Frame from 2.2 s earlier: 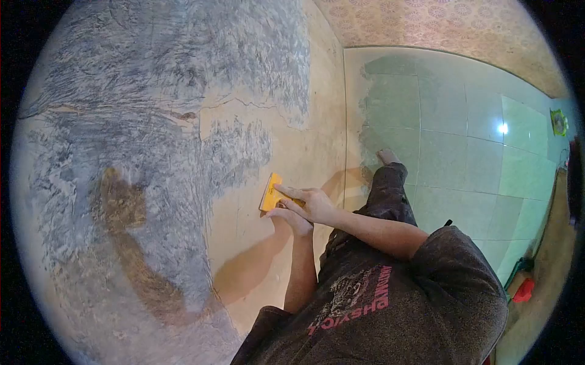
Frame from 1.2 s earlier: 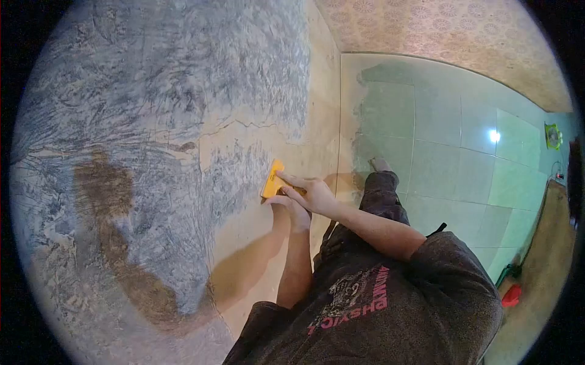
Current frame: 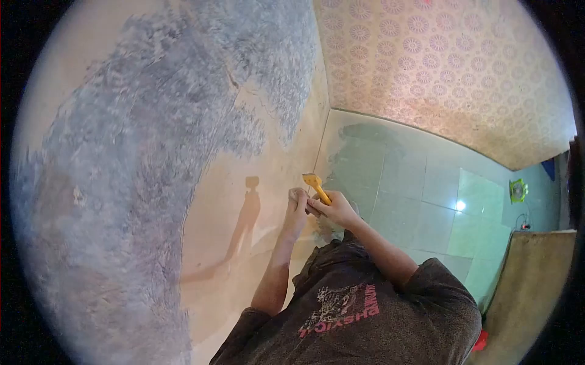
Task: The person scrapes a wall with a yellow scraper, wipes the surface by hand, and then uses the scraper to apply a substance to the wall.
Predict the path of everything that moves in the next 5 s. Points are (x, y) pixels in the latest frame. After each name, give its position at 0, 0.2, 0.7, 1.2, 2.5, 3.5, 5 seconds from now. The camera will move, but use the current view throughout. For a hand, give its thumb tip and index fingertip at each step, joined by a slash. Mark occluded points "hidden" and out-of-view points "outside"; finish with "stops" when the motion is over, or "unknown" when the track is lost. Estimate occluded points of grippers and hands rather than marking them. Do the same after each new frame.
yellow scraper: (317, 186) (312, 195) (346, 165) (367, 165) (384, 173) (384, 164) (250, 149)
left hand: (300, 191)/(306, 193) (304, 198)/(305, 199) (341, 204)/(338, 190) (247, 102)/(255, 89) (248, 94)/(255, 81) (179, 119)/(164, 99) (249, 165)/(263, 160)
right hand: (311, 202)/(313, 208) (312, 205)/(316, 208) (350, 178)/(343, 188) (367, 170)/(363, 180) (382, 174)/(381, 181) (383, 167)/(380, 174) (260, 160)/(259, 135)

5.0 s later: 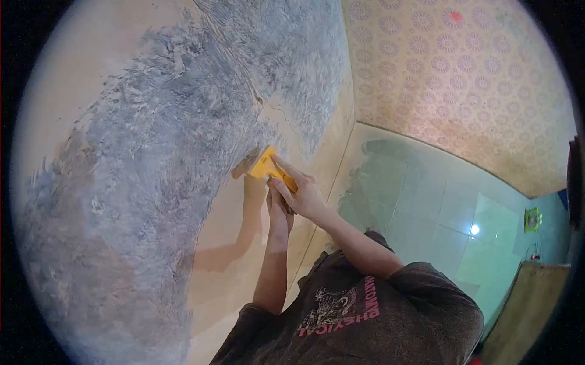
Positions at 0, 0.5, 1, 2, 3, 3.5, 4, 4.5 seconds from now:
yellow scraper: (270, 168) (270, 154) (267, 149) (267, 152) (265, 136) (271, 142) (274, 153) (278, 120)
left hand: (268, 183)/(282, 178) (243, 176)/(268, 173) (248, 164)/(271, 150) (250, 165)/(267, 152) (247, 149)/(267, 138) (257, 150)/(273, 140) (259, 162)/(278, 154) (261, 128)/(282, 127)
right hand: (278, 181)/(279, 156) (276, 166)/(277, 145) (275, 160)/(273, 139) (277, 163)/(274, 142) (272, 148)/(272, 124) (277, 154)/(278, 131) (281, 163)/(280, 143) (283, 132)/(286, 113)

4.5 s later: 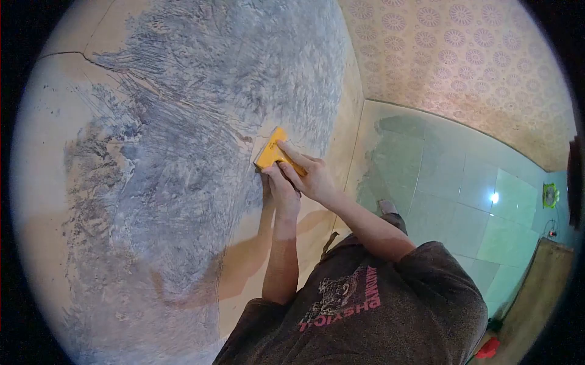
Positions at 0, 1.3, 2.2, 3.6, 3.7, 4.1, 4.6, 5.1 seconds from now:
yellow scraper: (276, 152) (276, 166) (284, 174) (280, 173) (280, 158) (280, 159) (279, 167) (277, 178)
left hand: (257, 169)/(282, 155) (250, 183)/(276, 172) (270, 188)/(287, 176) (267, 182)/(286, 166) (266, 174)/(284, 159) (266, 175)/(281, 161) (265, 181)/(282, 164) (264, 186)/(279, 168)
right hand: (284, 168)/(283, 144) (286, 180)/(283, 154) (295, 189)/(290, 168) (289, 185)/(283, 165) (288, 175)/(284, 154) (289, 177)/(283, 157) (291, 182)/(284, 162) (289, 188)/(281, 169)

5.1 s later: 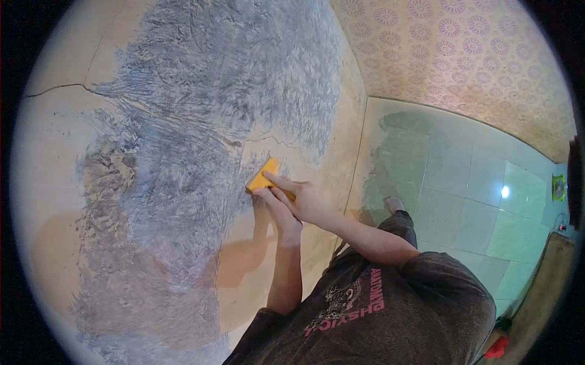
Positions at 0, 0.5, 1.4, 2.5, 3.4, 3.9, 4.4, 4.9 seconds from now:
yellow scraper: (268, 179) (269, 165) (259, 175) (263, 163) (265, 166) (266, 169) (267, 155) (266, 166)
left hand: (255, 186)/(272, 169) (254, 174)/(271, 160) (243, 185)/(269, 171) (247, 175)/(269, 158) (250, 171)/(270, 160) (250, 170)/(267, 155) (250, 159)/(266, 149) (251, 167)/(268, 154)
right hand: (278, 188)/(270, 170) (276, 180)/(270, 160) (267, 189)/(261, 167) (271, 180)/(265, 159) (272, 182)/(268, 161) (272, 179)/(268, 159) (270, 170)/(267, 149) (273, 179)/(269, 159)

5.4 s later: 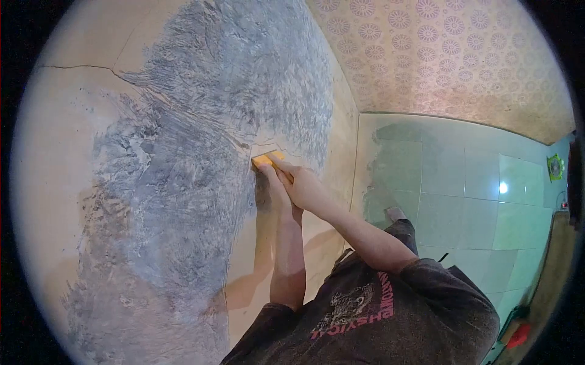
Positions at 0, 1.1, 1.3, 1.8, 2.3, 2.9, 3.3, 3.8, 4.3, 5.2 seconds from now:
yellow scraper: (272, 162) (272, 162) (270, 170) (271, 160) (270, 160) (270, 159) (272, 159) (271, 171) (269, 184) (270, 175)
left hand: (259, 169)/(272, 157) (257, 168)/(272, 155) (257, 169)/(270, 158) (259, 164)/(272, 155) (256, 165)/(270, 152) (257, 161)/(270, 150) (260, 163)/(275, 152) (257, 177)/(269, 168) (257, 184)/(268, 172) (259, 182)/(279, 167)
right hand: (280, 174)/(274, 157) (279, 173)/(274, 158) (277, 175)/(271, 160) (280, 170)/(276, 156) (276, 172)/(272, 156) (277, 169)/(272, 152) (279, 168)/(275, 155) (278, 186)/(273, 168) (275, 192)/(271, 177) (277, 190)/(273, 171)

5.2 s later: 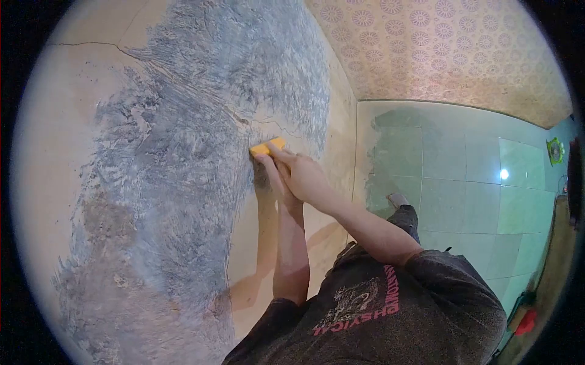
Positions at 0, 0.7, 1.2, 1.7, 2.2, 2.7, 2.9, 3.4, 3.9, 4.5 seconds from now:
yellow scraper: (271, 151) (282, 149) (291, 153) (294, 140) (296, 148) (295, 153) (295, 152) (296, 163) (295, 161) (295, 145)
left hand: (260, 159)/(279, 144) (268, 153)/(285, 144) (281, 158)/(294, 154) (285, 149)/(296, 144) (286, 154)/(303, 149) (283, 152)/(298, 149) (281, 151)/(297, 148) (285, 173)/(304, 162) (287, 171)/(299, 159) (284, 155)/(300, 148)
right hand: (278, 164)/(273, 145) (288, 157)/(284, 141) (297, 165)/(293, 148) (300, 148)/(298, 137) (302, 159)/(297, 144) (302, 160)/(296, 145) (302, 161)/(296, 146) (304, 175)/(297, 160) (302, 172)/(294, 158) (302, 155)/(295, 141)

